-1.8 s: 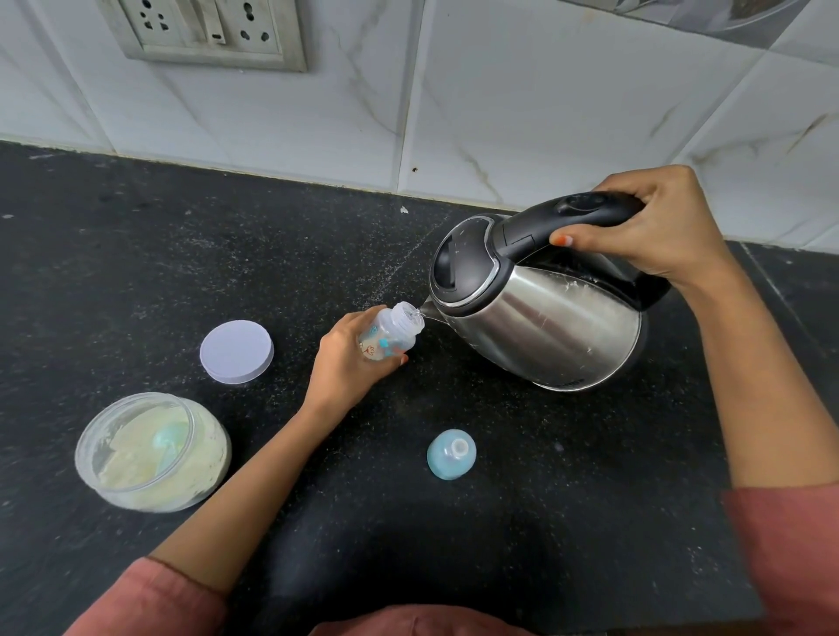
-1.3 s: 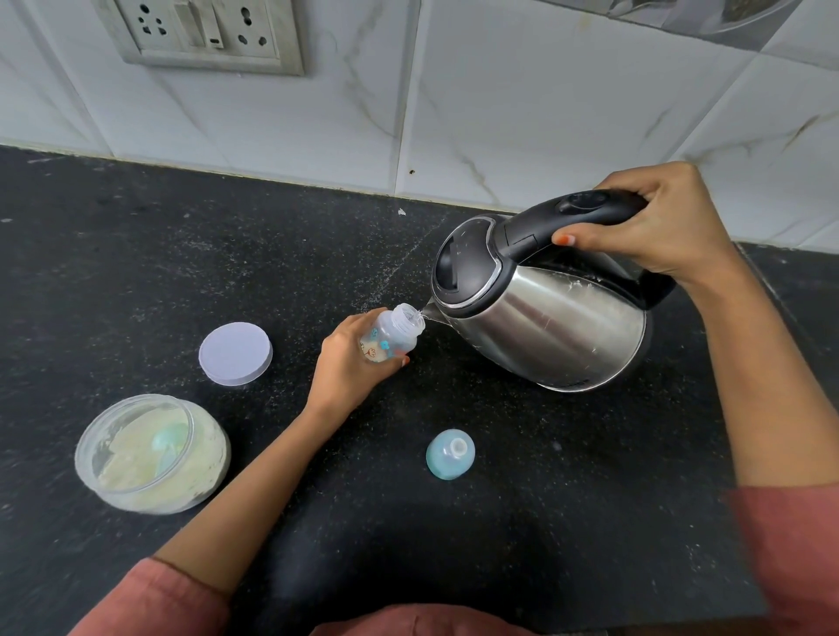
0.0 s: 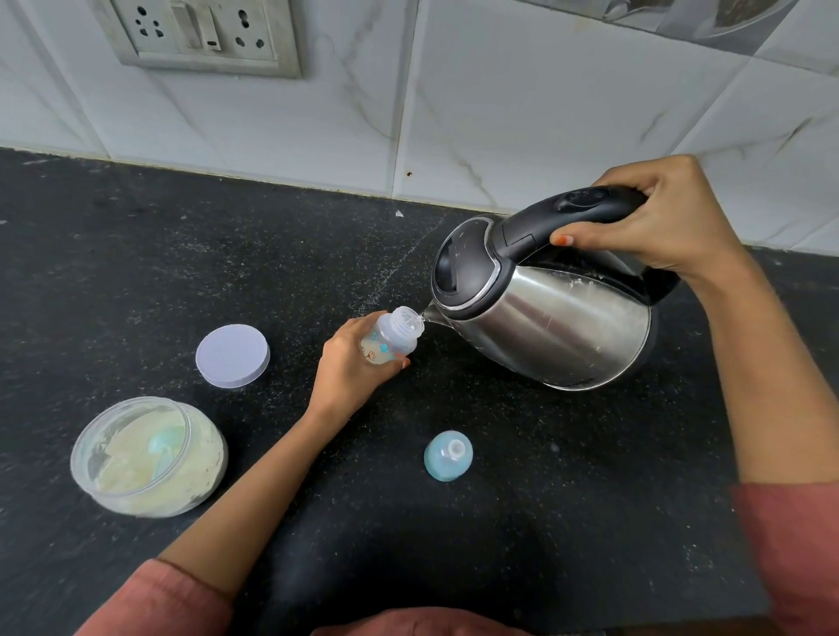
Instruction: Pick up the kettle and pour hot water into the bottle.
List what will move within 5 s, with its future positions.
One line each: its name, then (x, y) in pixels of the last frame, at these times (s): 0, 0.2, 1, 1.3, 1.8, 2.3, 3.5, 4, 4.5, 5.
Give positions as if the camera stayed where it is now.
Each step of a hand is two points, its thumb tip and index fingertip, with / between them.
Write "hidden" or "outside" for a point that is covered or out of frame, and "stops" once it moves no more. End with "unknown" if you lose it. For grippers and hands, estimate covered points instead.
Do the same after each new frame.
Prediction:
steel electric kettle with black handle: (548, 299) (548, 298) (550, 295) (551, 294) (552, 294) (553, 293) (557, 296) (556, 310) (567, 307) (575, 305)
clear patterned baby bottle: (389, 338) (390, 338) (392, 338) (392, 339) (392, 338) (395, 339) (397, 340) (398, 338) (405, 341) (406, 344)
left hand: (405, 360)/(388, 311) (406, 361)/(389, 311) (409, 361)/(391, 311) (410, 361)/(392, 311) (410, 361)/(393, 311) (411, 360)/(394, 310) (416, 361)/(398, 310) (422, 356)/(401, 305) (427, 360)/(407, 308) (428, 363)/(408, 312)
right hand: (552, 231)/(573, 219) (555, 230)/(571, 217) (551, 228)/(572, 213) (553, 226)/(573, 214) (552, 230)/(572, 213) (551, 230)/(576, 210) (566, 228)/(585, 212) (610, 228)/(608, 223) (676, 234)/(675, 235) (722, 253)/(688, 256)

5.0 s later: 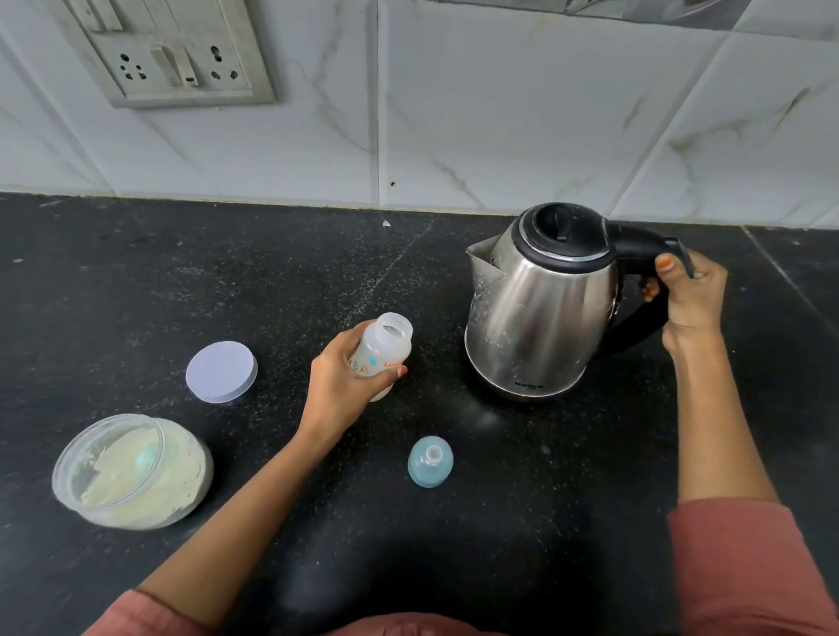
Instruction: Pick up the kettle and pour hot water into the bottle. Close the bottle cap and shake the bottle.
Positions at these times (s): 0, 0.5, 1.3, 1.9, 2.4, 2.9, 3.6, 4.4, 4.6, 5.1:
clear patterned baby bottle: (380, 351) (384, 354) (352, 449) (337, 468) (326, 476) stops
blue bottle cap with clear cover: (430, 462) (430, 462) (430, 462) (426, 444) (333, 456) stops
left hand: (403, 369)/(381, 320) (407, 374)/(385, 323) (377, 473)/(354, 418) (363, 494)/(343, 438) (359, 499)/(337, 435) stops
right hand: (681, 238)/(652, 244) (686, 268)/(660, 262) (446, 432)/(454, 404) (402, 466)/(424, 410) (322, 485)/(323, 407) (300, 490)/(339, 406) (314, 493)/(350, 407) (301, 499)/(351, 403) (333, 495)/(334, 418) (332, 494)/(337, 416)

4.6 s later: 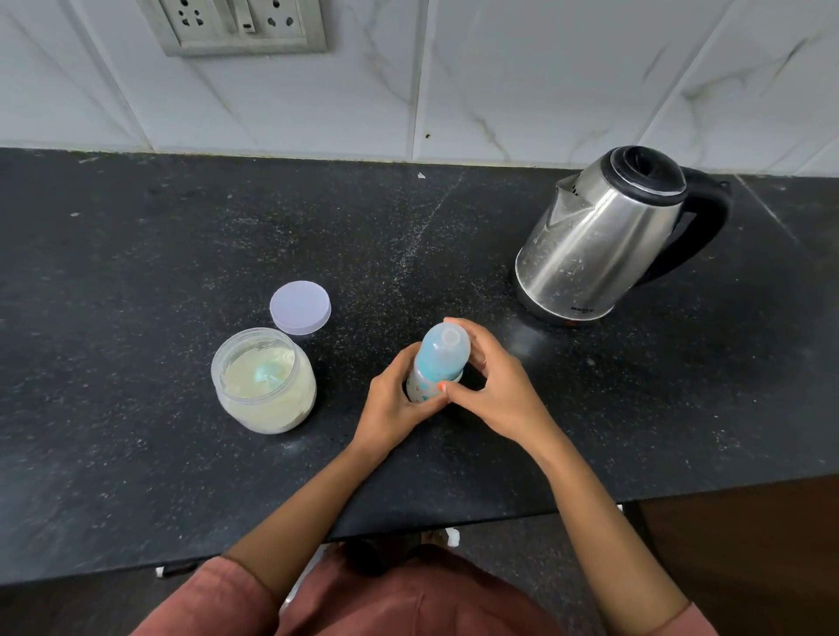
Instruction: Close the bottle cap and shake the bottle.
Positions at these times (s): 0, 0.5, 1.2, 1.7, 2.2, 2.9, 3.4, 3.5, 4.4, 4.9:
right hand: (439, 389)/(443, 321) (436, 391)/(442, 322) (424, 384)/(445, 331) (428, 386)/(442, 330) (430, 384)/(445, 330) (417, 385)/(444, 329) (425, 382)/(436, 328) (421, 379)/(435, 330) (420, 381)/(437, 332) (431, 387)/(434, 331)

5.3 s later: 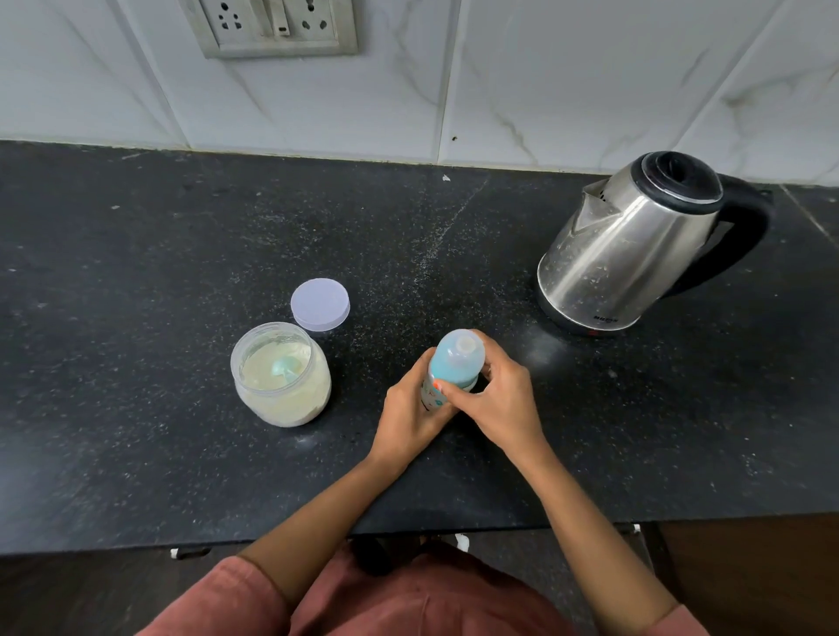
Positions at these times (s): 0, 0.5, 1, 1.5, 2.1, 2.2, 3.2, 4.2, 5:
clear patterned baby bottle: (440, 389) (441, 390) (444, 388) (491, 361) (488, 370) (485, 374) (486, 359) (498, 347) (497, 352)
blue bottle cap with clear cover: (458, 358) (457, 358) (456, 357) (545, 320) (535, 321) (520, 317) (541, 314) (560, 311) (558, 313)
left hand: (464, 397)/(449, 346) (461, 397)/(447, 346) (459, 403)/(449, 352) (417, 377)/(398, 341) (415, 363)/(397, 332) stops
right hand: (435, 385)/(453, 335) (430, 379)/(456, 335) (426, 399)/(454, 342) (496, 345)/(503, 335) (503, 340)/(498, 336) (474, 361)/(490, 335) (492, 340)/(500, 329) (504, 331)/(513, 320) (504, 330)/(512, 319)

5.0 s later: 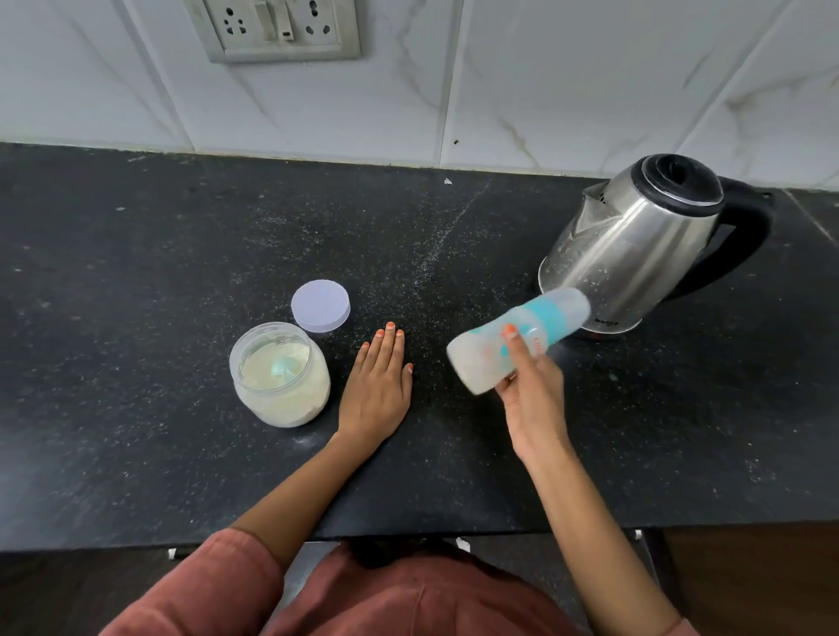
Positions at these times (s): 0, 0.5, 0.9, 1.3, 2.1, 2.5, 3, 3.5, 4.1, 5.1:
clear patterned baby bottle: (496, 353) (449, 400) (449, 404) (451, 399) (461, 387) (458, 380) (493, 347) (471, 367) (469, 374) (465, 372)
blue bottle cap with clear cover: (557, 315) (482, 330) (481, 335) (481, 329) (496, 316) (503, 313) (554, 313) (526, 316) (518, 316) (512, 309)
right hand: (503, 331)/(511, 320) (441, 379)/(448, 360) (441, 388)/(450, 365) (444, 383)/(453, 358) (464, 365)/(464, 341) (455, 355)/(465, 336) (501, 326)/(510, 316) (476, 342)/(483, 330) (474, 346)/(478, 334) (470, 345)/(474, 331)

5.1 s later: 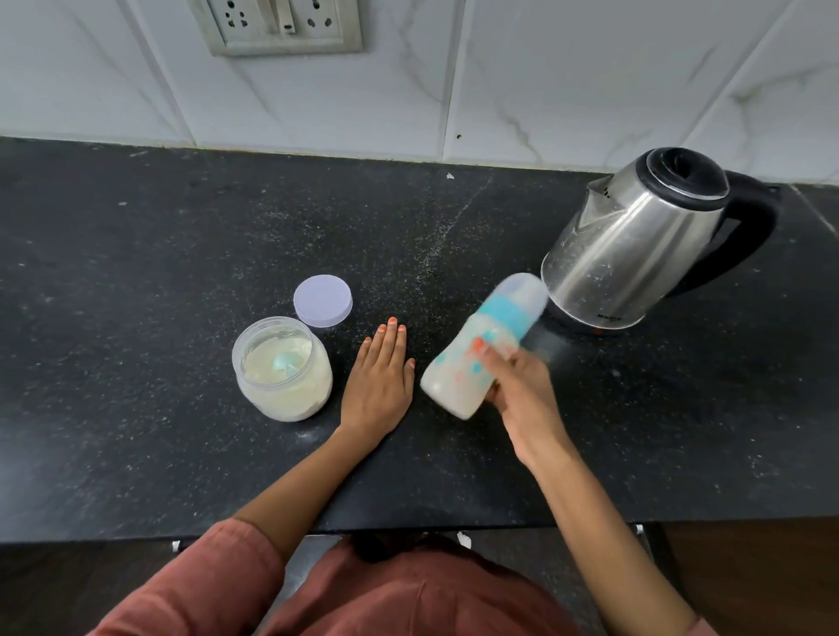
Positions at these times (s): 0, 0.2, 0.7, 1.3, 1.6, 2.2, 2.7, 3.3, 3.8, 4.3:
clear patterned baby bottle: (468, 367) (493, 347) (506, 331) (472, 370) (460, 387) (514, 334) (482, 363) (498, 355) (509, 345) (474, 372)
blue bottle cap with clear cover: (515, 304) (548, 297) (573, 293) (518, 307) (497, 318) (580, 305) (536, 309) (555, 311) (575, 312) (524, 314)
right hand: (473, 340)/(477, 326) (506, 320)/(508, 310) (515, 312)/(524, 299) (474, 346)/(478, 330) (455, 364)/(461, 346) (523, 315)/(526, 302) (488, 338)/(494, 322) (508, 329)/(513, 317) (515, 325)/(522, 311) (478, 347)/(483, 332)

